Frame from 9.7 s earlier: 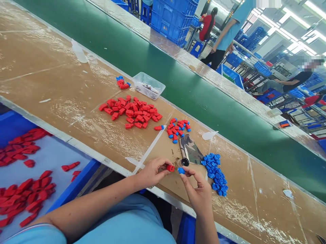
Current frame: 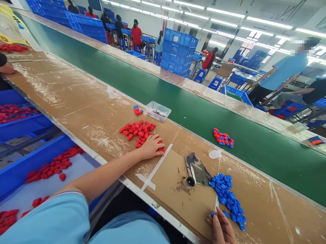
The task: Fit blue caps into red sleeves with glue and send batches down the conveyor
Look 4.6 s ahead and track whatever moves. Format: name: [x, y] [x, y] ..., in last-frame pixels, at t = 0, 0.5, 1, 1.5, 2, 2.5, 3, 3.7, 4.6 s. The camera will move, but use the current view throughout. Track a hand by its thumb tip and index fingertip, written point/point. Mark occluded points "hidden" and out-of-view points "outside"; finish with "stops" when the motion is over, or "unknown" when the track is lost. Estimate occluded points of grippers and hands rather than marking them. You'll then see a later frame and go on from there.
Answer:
red plastic sleeve: hidden hidden [168, 176] [172, 176] [177, 184] [178, 184] [179, 185] [178, 183] [177, 187]
blue plastic cap: hidden [203, 206] [197, 198] [198, 194] [195, 183] [194, 183] [192, 187] [186, 187] [182, 188]
left hand: [164, 153]/[164, 148] [159, 158]/[160, 157] [165, 179]/[172, 179] [171, 180]/[177, 178] [177, 187]/[182, 183] [176, 187]/[180, 186] [177, 189]/[181, 187] [177, 188]/[182, 184] [177, 191]/[182, 187]

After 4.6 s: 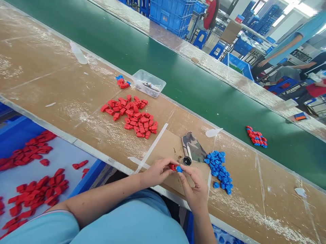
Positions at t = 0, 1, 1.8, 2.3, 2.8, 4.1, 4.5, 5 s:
red plastic sleeve: [174, 167] [175, 176] hidden hidden [179, 194] [175, 126] stops
blue plastic cap: [179, 169] [179, 178] hidden hidden [185, 199] [180, 128] stops
red plastic sleeve: hidden hidden hidden hidden hidden [159, 139] [164, 150] [172, 163]
blue plastic cap: hidden hidden hidden hidden hidden [210, 184] [203, 175] [192, 162]
left hand: [174, 171]/[179, 167] [175, 177]/[176, 179] unknown
right hand: [181, 173]/[179, 167] [180, 181]/[177, 175] [175, 195]/[164, 174] [180, 201]/[163, 173] [191, 192]/[185, 178] [206, 188]/[208, 181] [202, 179]/[203, 172] [194, 166]/[191, 160]

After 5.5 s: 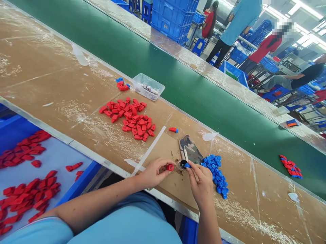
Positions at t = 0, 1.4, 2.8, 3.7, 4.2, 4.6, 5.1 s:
red plastic sleeve: [171, 167] [170, 178] [171, 137] [173, 132] stops
blue plastic cap: [187, 165] [175, 179] [174, 138] [177, 133] stops
red plastic sleeve: hidden hidden hidden [160, 145] [162, 157] [166, 164] [171, 171]
blue plastic cap: hidden hidden hidden [207, 180] [196, 174] [193, 169] [187, 166]
left hand: [170, 171]/[175, 166] [172, 179]/[174, 182] [170, 139]/[171, 140] [159, 147]/[163, 146] [159, 159]/[163, 161] [165, 167]/[175, 161] [169, 174]/[175, 173]
right hand: [189, 168]/[186, 162] [175, 182]/[172, 179] [208, 177]/[210, 175] [204, 181]/[208, 179] [196, 177]/[197, 172] [192, 173]/[192, 167] [189, 169]/[185, 162]

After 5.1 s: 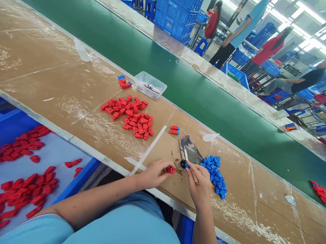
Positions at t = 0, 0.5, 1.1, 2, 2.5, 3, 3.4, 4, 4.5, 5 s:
red plastic sleeve: [171, 170] [171, 168] [171, 170] [170, 176] [170, 182] [173, 163] [175, 151] [173, 134] stops
blue plastic cap: [187, 166] [189, 166] [175, 171] [175, 179] [174, 185] [177, 165] [179, 152] [177, 137] stops
red plastic sleeve: hidden hidden hidden hidden hidden hidden hidden hidden [158, 140] [162, 157]
blue plastic cap: hidden hidden hidden hidden hidden hidden hidden hidden [208, 180] [193, 175]
left hand: [169, 174]/[174, 172] [170, 172]/[174, 169] [170, 173]/[173, 171] [172, 179]/[173, 179] [171, 185]/[168, 187] [177, 207]/[182, 207] [175, 154]/[171, 157] [151, 137]/[152, 135] [155, 141]/[159, 143] [159, 158]/[163, 160]
right hand: [188, 169]/[185, 162] [190, 169]/[189, 163] [177, 175]/[175, 169] [177, 182]/[174, 176] [174, 189]/[172, 182] [169, 196]/[162, 177] [204, 176]/[202, 171] [204, 175]/[204, 175] [204, 180]/[207, 177] [190, 177]/[192, 172]

